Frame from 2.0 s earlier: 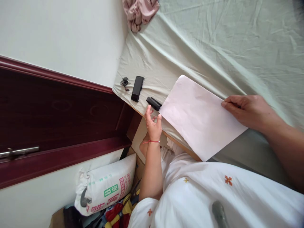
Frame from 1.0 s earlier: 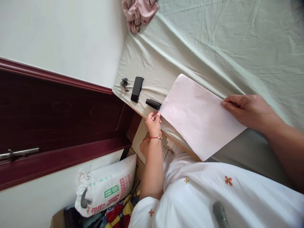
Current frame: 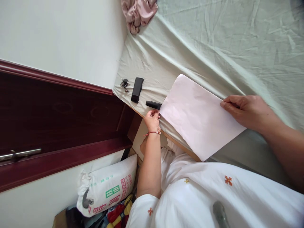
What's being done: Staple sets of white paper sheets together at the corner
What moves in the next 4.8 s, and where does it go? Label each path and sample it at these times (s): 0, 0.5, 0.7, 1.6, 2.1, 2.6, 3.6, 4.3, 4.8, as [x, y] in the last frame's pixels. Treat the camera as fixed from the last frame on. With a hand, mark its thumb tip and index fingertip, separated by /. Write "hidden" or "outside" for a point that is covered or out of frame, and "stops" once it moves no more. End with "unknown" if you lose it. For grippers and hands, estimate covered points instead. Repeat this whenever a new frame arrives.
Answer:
stack of white paper sheets: [201, 115] [201, 115] [201, 115] [202, 115] [201, 104] [188, 111] [198, 119] [196, 117] [199, 120]
slim black stapler: [154, 105] [154, 105] [155, 104] [155, 105] [156, 106] [154, 105] [148, 104] stops
left hand: [158, 110]/[157, 110] [160, 109]/[159, 103] [159, 109]/[159, 104] [159, 110]/[161, 105] [158, 110]/[155, 103] [153, 125]/[168, 115] [174, 122]/[172, 119] stops
right hand: [223, 104]/[222, 110] [223, 104]/[222, 109] [223, 104]/[222, 109] [223, 105]/[223, 109] [229, 99]/[228, 104] [223, 101]/[222, 107] [216, 107]/[220, 101] [214, 109]/[218, 111] [214, 110]/[224, 114]

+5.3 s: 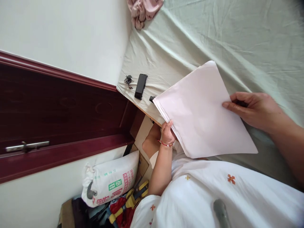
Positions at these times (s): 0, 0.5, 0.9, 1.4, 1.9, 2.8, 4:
stack of white paper sheets: [203, 115] [204, 115] [206, 116] [204, 116] [208, 118] [196, 110] [182, 96]
left hand: [172, 120]/[173, 119] [173, 118]/[175, 116] [172, 118]/[174, 116] [177, 119]/[177, 117] [181, 122]/[177, 116] [177, 123]/[172, 114] [169, 118]/[167, 113]
right hand: [222, 105]/[228, 110] [223, 104]/[229, 109] [225, 104]/[230, 109] [223, 105]/[228, 109] [222, 106]/[233, 109] [218, 110]/[218, 102] [222, 113]/[222, 112]

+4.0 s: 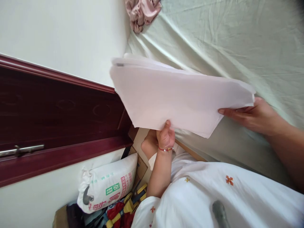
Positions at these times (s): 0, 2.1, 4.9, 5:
stack of white paper sheets: [180, 98] [201, 112] [201, 116] [201, 124]
left hand: [168, 120]/[165, 115] [163, 129]/[156, 122] [163, 124]/[158, 125] [167, 125]/[161, 129]
right hand: [218, 114]/[218, 114] [223, 123]/[223, 119] [223, 104]/[240, 69] [222, 105]/[226, 84]

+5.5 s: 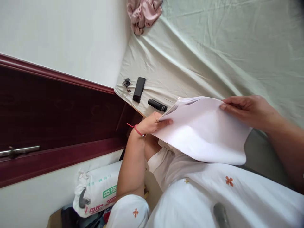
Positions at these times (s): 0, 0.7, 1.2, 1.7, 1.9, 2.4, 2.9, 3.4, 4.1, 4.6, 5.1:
stack of white paper sheets: [205, 128] [207, 119] [209, 117] [207, 116] [207, 117] [207, 118] [207, 120] stops
left hand: [174, 123]/[165, 129] [167, 112]/[167, 116] [167, 106]/[167, 113] [160, 110]/[159, 111] [155, 108]/[152, 104] [159, 106]/[158, 101] [159, 106]/[160, 101] [166, 111]/[160, 100] [164, 113]/[160, 101] [161, 113]/[158, 101] [161, 109]/[160, 102]
right hand: [221, 107]/[219, 109] [227, 105]/[225, 108] [228, 103]/[226, 106] [229, 102]/[227, 106] [228, 103]/[226, 105] [227, 104]/[224, 106] stops

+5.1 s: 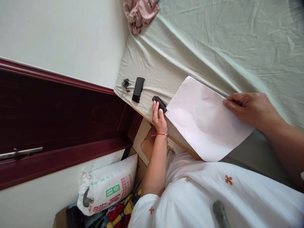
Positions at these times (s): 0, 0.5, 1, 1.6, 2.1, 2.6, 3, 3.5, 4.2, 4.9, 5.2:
stack of white paper sheets: [208, 118] [207, 118] [201, 99] [198, 113] [199, 113] [199, 111] [198, 113] [199, 112] [202, 110] [206, 106] [207, 107]
slim black stapler: [160, 105] [159, 105] [155, 99] stops
left hand: [160, 109]/[159, 101] [162, 109]/[159, 101] [157, 114]/[152, 110] [177, 127]/[176, 122] [173, 123]/[178, 118] [181, 122]/[181, 119] [182, 124]/[178, 115] [175, 123]/[176, 117] [174, 120]/[174, 117] [173, 118]/[175, 117] [173, 118]/[172, 116]
right hand: [226, 103]/[225, 107] [226, 103]/[225, 106] [235, 90]/[233, 93] [223, 102]/[221, 105] [224, 102]/[222, 104] [219, 105]/[223, 105] [218, 106]/[222, 108] [220, 105]/[225, 108] [220, 105]/[227, 107] [225, 102]/[229, 104] [224, 103]/[230, 105]

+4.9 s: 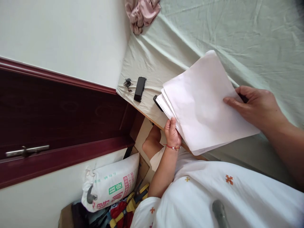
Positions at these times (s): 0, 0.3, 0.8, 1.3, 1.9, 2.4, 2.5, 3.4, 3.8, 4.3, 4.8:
stack of white paper sheets: [207, 106] [208, 106] [208, 107] [207, 108] [207, 110] [207, 111] [207, 111] [204, 117] [203, 117] [204, 118] [201, 118]
right hand: [226, 101]/[230, 103] [226, 103]/[232, 105] [225, 104]/[235, 106] [223, 105]/[235, 107] [222, 106]/[235, 108] [222, 105]/[229, 108] [222, 105]/[229, 108] [221, 104]/[221, 105] [220, 106]/[219, 106] [220, 106]/[221, 105] [220, 106]/[220, 102]

